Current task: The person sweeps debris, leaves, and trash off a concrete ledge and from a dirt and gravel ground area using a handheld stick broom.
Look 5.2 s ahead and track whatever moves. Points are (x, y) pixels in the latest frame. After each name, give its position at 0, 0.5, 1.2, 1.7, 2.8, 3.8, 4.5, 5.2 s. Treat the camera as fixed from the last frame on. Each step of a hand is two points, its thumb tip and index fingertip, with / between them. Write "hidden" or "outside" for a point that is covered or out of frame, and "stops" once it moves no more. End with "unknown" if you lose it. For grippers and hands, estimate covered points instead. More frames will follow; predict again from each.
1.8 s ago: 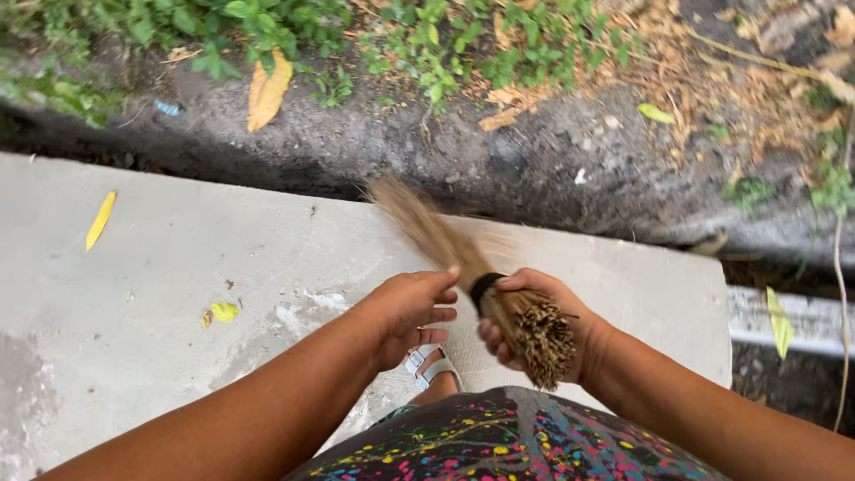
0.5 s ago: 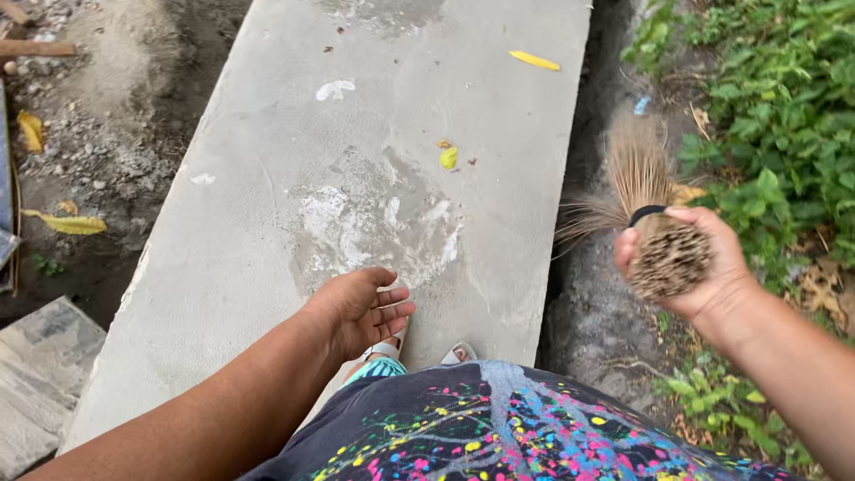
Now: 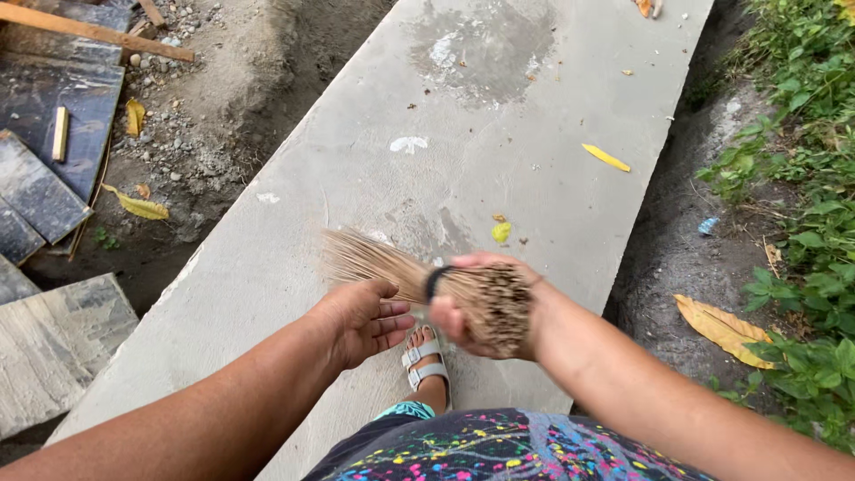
stick broom with black band: (427, 282) (615, 189) (514, 131) (580, 48) outside outside outside outside
left hand: (396, 287)/(404, 297) (391, 208)/(398, 222) (354, 207)/(346, 229) (477, 98)/(461, 124) outside/(463, 21) outside outside outside
right hand: (466, 262)/(455, 292) (629, 191)/(608, 214) (560, 104)/(546, 121) (610, 36)/(591, 60) outside outside outside outside

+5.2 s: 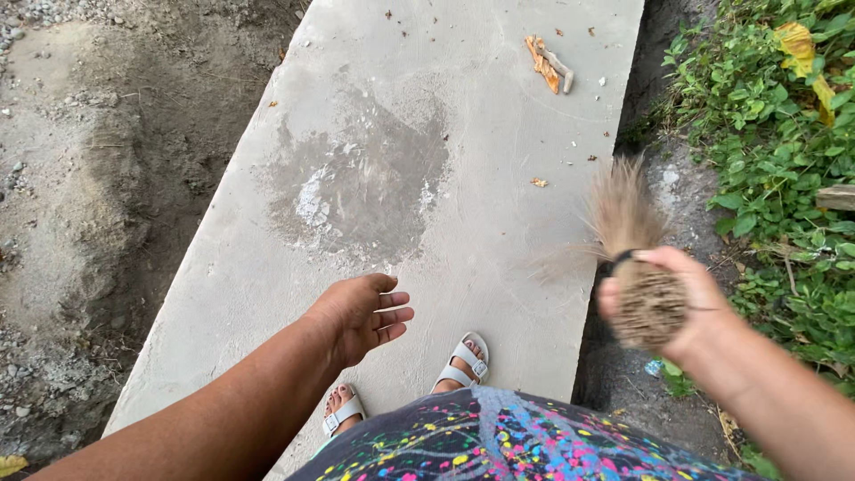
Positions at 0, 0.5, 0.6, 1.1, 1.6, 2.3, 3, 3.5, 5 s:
stick broom with black band: (631, 247) (534, 216) (604, 208) (515, 72) (566, 51) outside outside outside outside
left hand: (388, 283)/(396, 290) (409, 248)/(416, 259) (414, 229)/(422, 242) (396, 126)/(402, 142) (342, 86)/(350, 105) (439, 17)/(441, 39) outside/(531, 6) outside outside
right hand: (639, 254)/(622, 265) (585, 204)/(555, 226) (665, 205)/(628, 221) (548, 72)/(524, 104) (613, 33)/(582, 63) outside outside outside outside

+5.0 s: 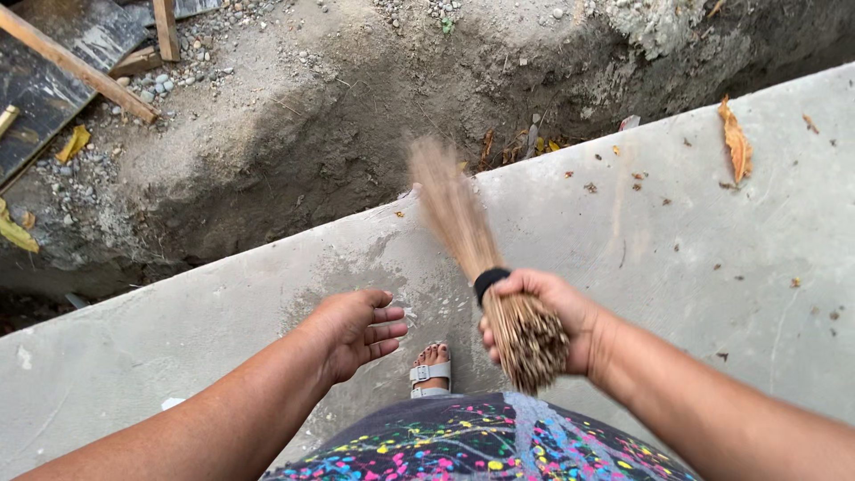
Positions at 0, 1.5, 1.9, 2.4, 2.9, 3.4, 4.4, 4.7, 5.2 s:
stick broom with black band: (484, 267) (764, 139) outside outside outside outside outside outside outside
left hand: (382, 297)/(390, 304) (589, 208)/(583, 219) (661, 184)/(643, 194) (748, 174)/(727, 183) (736, 207)/(717, 219) (813, 286)/(788, 294) outside outside outside
right hand: (502, 286)/(483, 314) (794, 166)/(759, 184) outside outside outside outside outside outside outside

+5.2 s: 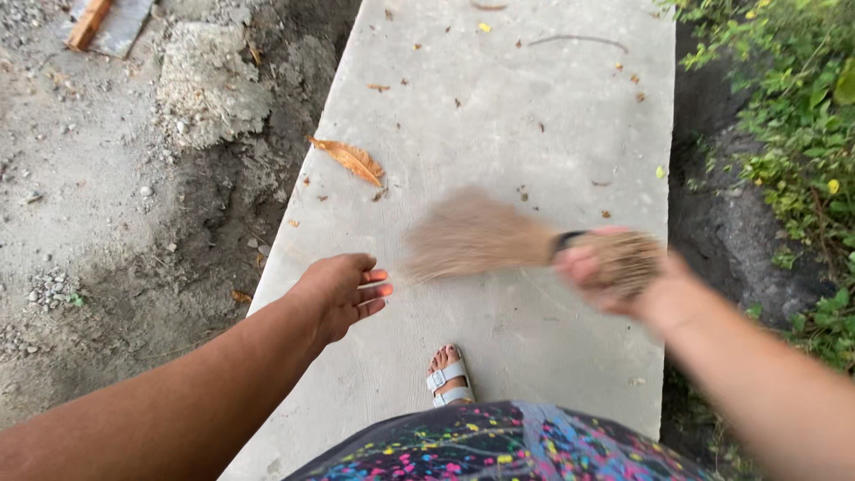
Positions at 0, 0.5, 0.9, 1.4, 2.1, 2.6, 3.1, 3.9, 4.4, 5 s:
stick broom with black band: (541, 244) (623, 251) (721, 191) (831, 219) outside (294, 87) (292, 107) outside outside outside
large dry orange-brown leaf: (350, 160) (350, 160) (350, 160) (350, 160) (350, 160) (238, 44) (157, 49) hidden hidden hidden
left hand: (369, 264)/(375, 270) (471, 210)/(474, 219) (562, 178)/(559, 186) (640, 160)/(633, 168) (519, 139)/(521, 149) (286, 143)/(302, 153) (270, 148)/(285, 162) (334, 34)/(335, 63) outside outside
right hand: (600, 237)/(569, 260) (660, 264)/(622, 287) (794, 170)/(755, 185) outside outside/(847, 107) (295, 67)/(298, 95) (310, 78)/(318, 106) outside outside outside

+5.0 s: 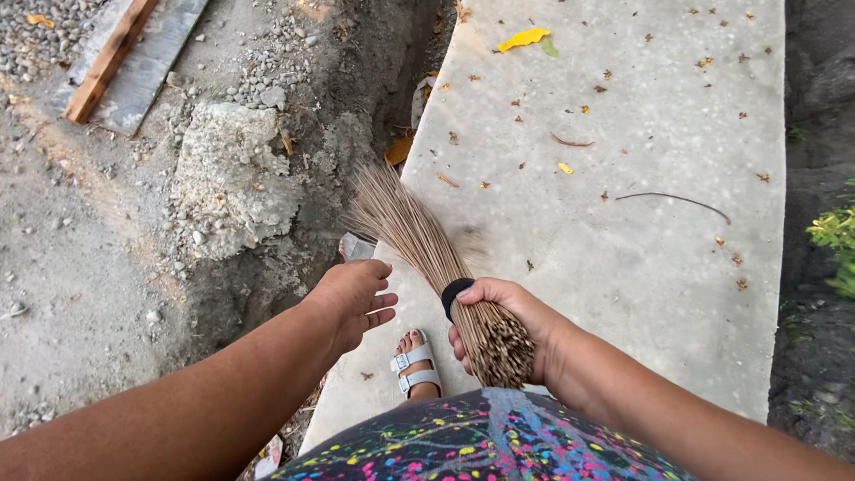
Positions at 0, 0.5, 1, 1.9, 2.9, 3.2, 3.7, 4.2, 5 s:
stick broom with black band: (448, 277) (552, 350) (511, 265) (436, 277) (452, 216) (449, 266) (386, 252) (672, 304) outside
left hand: (388, 267)/(386, 270) (383, 257)/(385, 260) (386, 243)/(385, 250) (359, 251)/(363, 258) (309, 280)/(320, 286) (329, 269)/(339, 274) (343, 264)/(350, 270) (424, 240)/(426, 248) (664, 237)/(650, 244)
right hand: (465, 296)/(458, 322) (537, 333)/(534, 346) (518, 357)/(553, 338) (406, 307)/(409, 329) (455, 247)/(473, 251) (464, 304)/(479, 319) (426, 334)/(452, 298) (671, 361)/(698, 373) outside

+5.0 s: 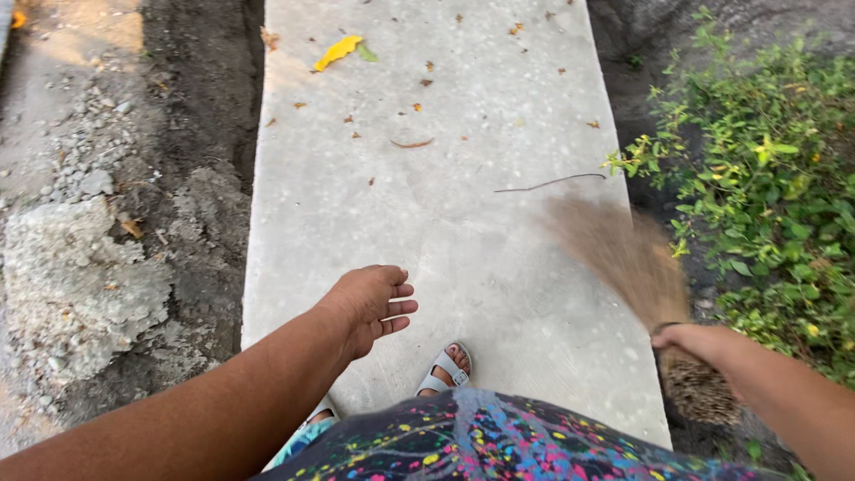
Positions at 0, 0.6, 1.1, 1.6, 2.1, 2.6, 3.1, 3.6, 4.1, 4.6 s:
stick broom with black band: (657, 305) (546, 210) (547, 181) (397, 52) (531, 45) outside outside outside outside outside
long thin dark twig: (550, 182) (542, 135) (510, 57) (510, 57) (510, 57) hidden hidden hidden hidden hidden
left hand: (402, 276)/(406, 280) (422, 212)/(423, 221) (361, 112)/(369, 125) (324, 88)/(333, 104) (367, 51)/(373, 70) outside/(442, 13) outside/(447, 11) outside/(445, 12) outside outside
right hand: (651, 338)/(662, 359) (553, 252)/(552, 269) (537, 179)/(527, 195) (422, 89)/(427, 108) (518, 52)/(519, 67) outside (551, 8)/(561, 20) outside outside outside

